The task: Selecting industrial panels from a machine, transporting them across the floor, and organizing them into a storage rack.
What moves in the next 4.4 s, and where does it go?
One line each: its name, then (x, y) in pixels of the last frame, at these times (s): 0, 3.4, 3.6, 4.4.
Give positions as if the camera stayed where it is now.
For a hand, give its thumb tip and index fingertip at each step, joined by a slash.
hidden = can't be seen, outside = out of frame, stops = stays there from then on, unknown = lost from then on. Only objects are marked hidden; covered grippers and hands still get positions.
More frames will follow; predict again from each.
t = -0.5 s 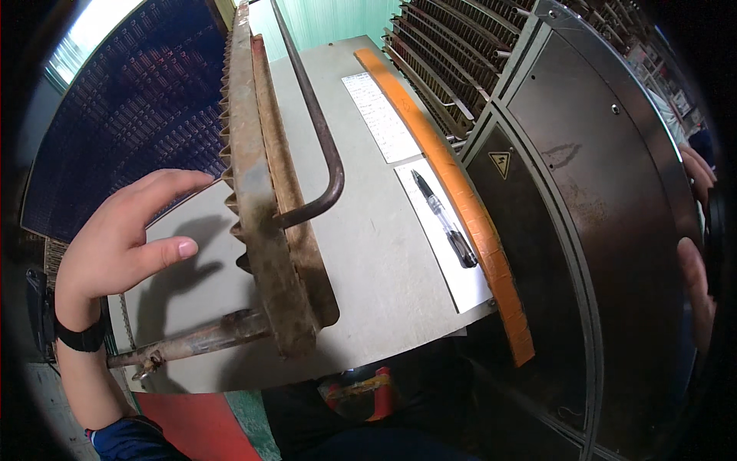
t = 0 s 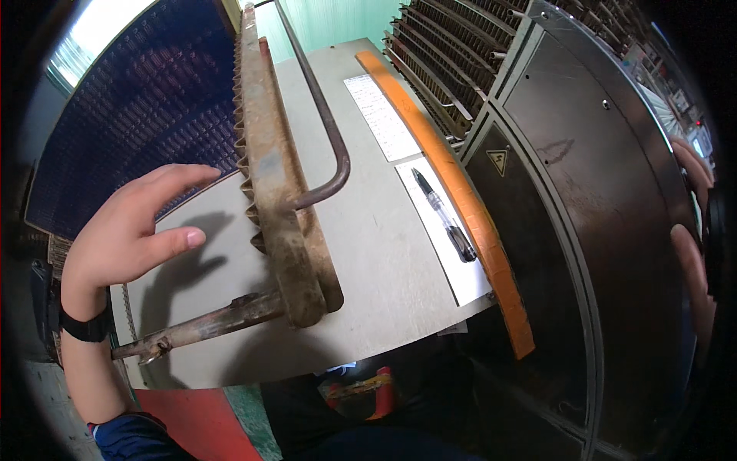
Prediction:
white paper slip with handwriting: (454, 328) (463, 306) (454, 368) (302, 433)
right hand: (672, 237)/(678, 151) (483, 338)/(484, 334) (475, 398)/(472, 394) (401, 448)/(396, 432)

